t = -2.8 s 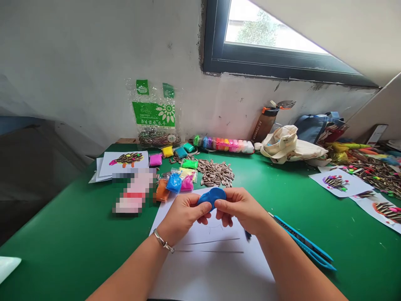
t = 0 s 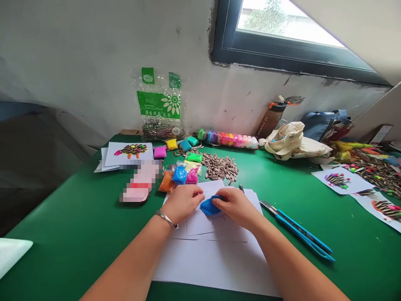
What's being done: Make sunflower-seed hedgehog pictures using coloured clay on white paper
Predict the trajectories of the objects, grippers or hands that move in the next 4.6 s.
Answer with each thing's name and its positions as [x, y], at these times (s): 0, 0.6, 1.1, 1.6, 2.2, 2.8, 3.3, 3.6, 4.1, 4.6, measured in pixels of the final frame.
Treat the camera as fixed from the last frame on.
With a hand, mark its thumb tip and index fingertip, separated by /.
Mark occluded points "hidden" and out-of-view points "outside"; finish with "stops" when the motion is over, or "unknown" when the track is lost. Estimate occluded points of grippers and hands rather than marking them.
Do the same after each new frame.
left hand: [204, 195]/[203, 202] [202, 202]/[201, 209] [204, 202]/[205, 205] [202, 201]/[205, 204] [205, 201]/[203, 206] stops
right hand: [215, 200]/[221, 208] [221, 197]/[223, 206] [227, 193]/[232, 203] [236, 204]/[223, 204] [228, 219]/[214, 218] [230, 215]/[217, 215] [231, 219]/[218, 219] [231, 220]/[223, 224] [234, 216]/[223, 220] [237, 214]/[226, 218]

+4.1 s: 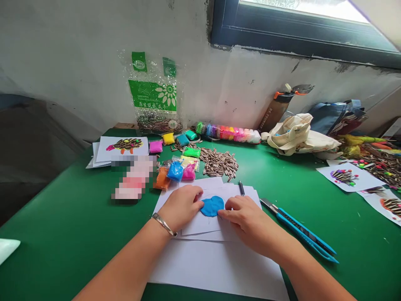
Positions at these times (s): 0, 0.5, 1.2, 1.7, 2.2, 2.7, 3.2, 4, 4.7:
right hand: [231, 216]/[219, 220] [235, 213]/[222, 218] [234, 211]/[224, 215] [235, 211]/[228, 217] [236, 211]/[225, 218] [234, 208]/[225, 212] [233, 208]/[227, 211] [235, 208]/[227, 212] [239, 205]/[226, 206]

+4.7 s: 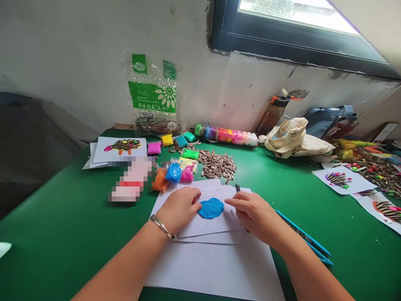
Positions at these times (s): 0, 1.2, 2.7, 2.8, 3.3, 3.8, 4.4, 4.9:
right hand: [237, 208]/[223, 209] [231, 209]/[219, 209] [227, 207]/[214, 203] [227, 205]/[214, 202] [226, 207]/[211, 201] [225, 206]/[212, 198] [225, 208]/[212, 201] [223, 211]/[209, 204]

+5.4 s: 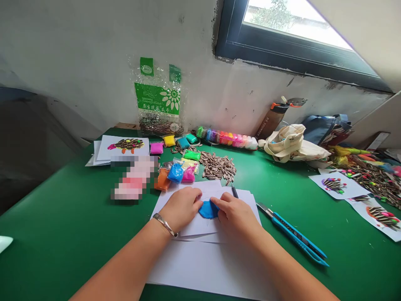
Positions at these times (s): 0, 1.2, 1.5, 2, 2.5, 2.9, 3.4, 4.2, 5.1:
right hand: [224, 210]/[210, 201] [223, 210]/[208, 203] [222, 213]/[208, 210] [219, 214]/[207, 208] [217, 212]/[205, 208] [220, 209]/[206, 203] [220, 207]/[207, 203] [220, 209]/[205, 203] [215, 208]/[202, 204]

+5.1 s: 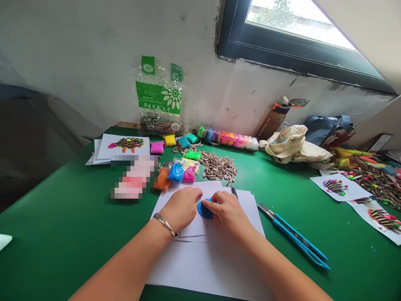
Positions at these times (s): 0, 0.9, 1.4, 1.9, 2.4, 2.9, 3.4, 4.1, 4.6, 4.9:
right hand: [215, 209]/[202, 204] [212, 214]/[198, 209] [211, 213]/[200, 207] [209, 214]/[199, 210] [212, 213]/[200, 209] [208, 216]/[201, 214] [210, 216]/[200, 213] [212, 218]/[200, 213] [218, 218]/[202, 212] [218, 222]/[201, 218]

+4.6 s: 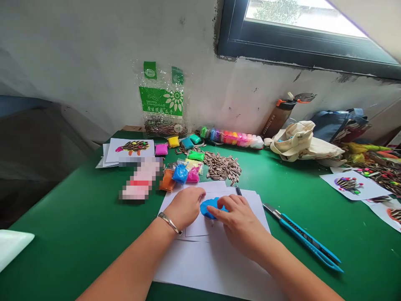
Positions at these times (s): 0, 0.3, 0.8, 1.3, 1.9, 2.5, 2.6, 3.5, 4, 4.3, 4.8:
right hand: [223, 218]/[206, 212] [222, 222]/[206, 218] [221, 221]/[205, 218] [227, 222]/[209, 221] [235, 223]/[215, 226] [235, 225]/[217, 227] [236, 223]/[218, 226] [237, 220]/[223, 227] [243, 218]/[223, 220] [238, 222]/[224, 229] [231, 214]/[231, 213]

